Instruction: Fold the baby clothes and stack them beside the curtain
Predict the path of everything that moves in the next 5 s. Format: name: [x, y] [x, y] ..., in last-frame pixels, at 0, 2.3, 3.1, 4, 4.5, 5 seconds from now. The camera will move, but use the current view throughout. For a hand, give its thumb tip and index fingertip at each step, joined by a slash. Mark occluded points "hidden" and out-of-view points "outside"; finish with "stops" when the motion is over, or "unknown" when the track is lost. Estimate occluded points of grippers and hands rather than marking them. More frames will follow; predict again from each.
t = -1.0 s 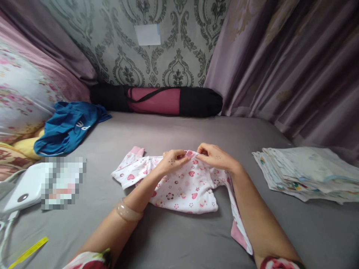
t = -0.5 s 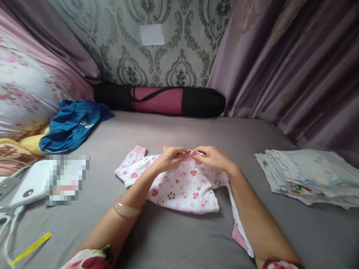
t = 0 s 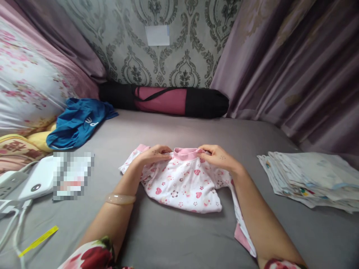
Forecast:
white and pink patterned baby shirt: [184, 183] [201, 125] [192, 122] [197, 125] [198, 119] [196, 186]
right hand: [198, 154]/[196, 156] [292, 73]/[271, 87] [290, 70]/[267, 81] [271, 60]/[264, 72] [326, 48]/[301, 53] unknown

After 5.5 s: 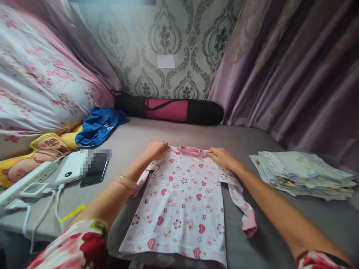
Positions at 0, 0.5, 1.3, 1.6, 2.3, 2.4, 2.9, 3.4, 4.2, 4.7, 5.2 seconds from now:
white and pink patterned baby shirt: [182, 198] [183, 184] [182, 166] [183, 163] [184, 162] [184, 162] [184, 165] [183, 164] [181, 162] stops
left hand: [170, 147]/[166, 150] [170, 142]/[166, 143] [166, 136]/[165, 133] [157, 147]/[156, 143] [104, 170]/[97, 169] [104, 170]/[97, 169] [122, 161]/[120, 161] [182, 146]/[184, 146] [210, 146]/[210, 143] stops
right hand: [205, 154]/[210, 158] [203, 147]/[206, 148] [204, 138]/[206, 137] [208, 151]/[205, 147] [205, 160]/[202, 156] [204, 160]/[202, 156] [222, 161]/[225, 163] [219, 155]/[222, 159] [245, 150]/[253, 152] [253, 145]/[254, 146] unknown

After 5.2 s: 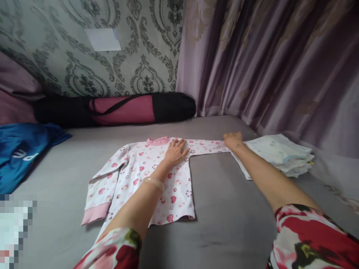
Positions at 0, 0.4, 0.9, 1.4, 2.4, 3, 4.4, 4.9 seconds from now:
left hand: [189, 149]/[186, 141] [189, 152]/[186, 142] [192, 151]/[185, 141] [192, 151]/[186, 141] [147, 145]/[146, 142] [119, 151]/[121, 153] unknown

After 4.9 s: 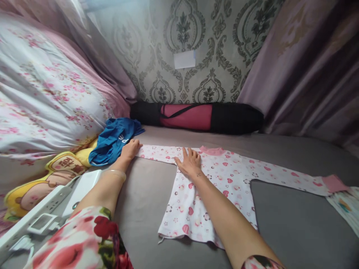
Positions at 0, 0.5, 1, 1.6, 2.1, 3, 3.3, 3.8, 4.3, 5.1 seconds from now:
left hand: [142, 145]/[139, 145] [171, 150]/[171, 147] [171, 156]/[170, 150] [152, 150]/[149, 147] [148, 154]/[146, 154] [252, 257]/[270, 262] [274, 262]/[266, 256] [285, 268]/[283, 268] [288, 266]/[293, 268] outside
right hand: [176, 157]/[183, 148] [177, 157]/[183, 148] [177, 157]/[184, 148] [176, 157]/[184, 148] [201, 171]/[197, 162] [253, 179]/[244, 175] [255, 179]/[246, 176] [261, 178]/[249, 175] [260, 177]/[250, 175] [224, 180]/[223, 167]

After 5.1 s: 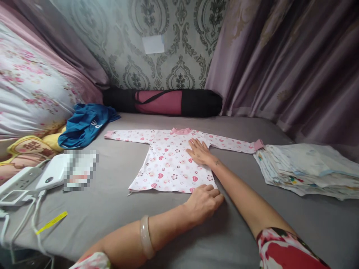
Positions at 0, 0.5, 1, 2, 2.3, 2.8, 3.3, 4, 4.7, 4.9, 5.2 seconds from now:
left hand: [219, 203]/[218, 203] [217, 206]/[217, 206] [206, 209]/[209, 208] unknown
right hand: [187, 150]/[189, 142] [188, 141]/[190, 135] [193, 169]/[193, 157] [210, 182]/[213, 185] [207, 182]/[207, 176] [208, 191]/[206, 184] [218, 188]/[213, 183] [216, 192]/[215, 199] [187, 151]/[191, 144] [187, 159]/[189, 149] [190, 179]/[188, 165]

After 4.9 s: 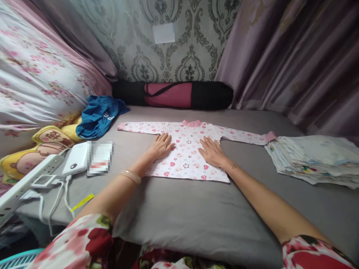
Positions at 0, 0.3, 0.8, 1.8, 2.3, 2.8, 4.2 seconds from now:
left hand: [174, 144]/[172, 139] [169, 149]/[170, 141] [167, 153]/[167, 146] [177, 169]/[178, 158] [176, 169]/[178, 158] [183, 157]/[181, 158] [215, 125]/[216, 126]
right hand: [200, 149]/[201, 140] [205, 168]/[201, 155] [210, 174]/[202, 170] [241, 148]/[235, 150] [267, 138]/[270, 139] [275, 115]/[276, 114] [278, 115]/[280, 117]

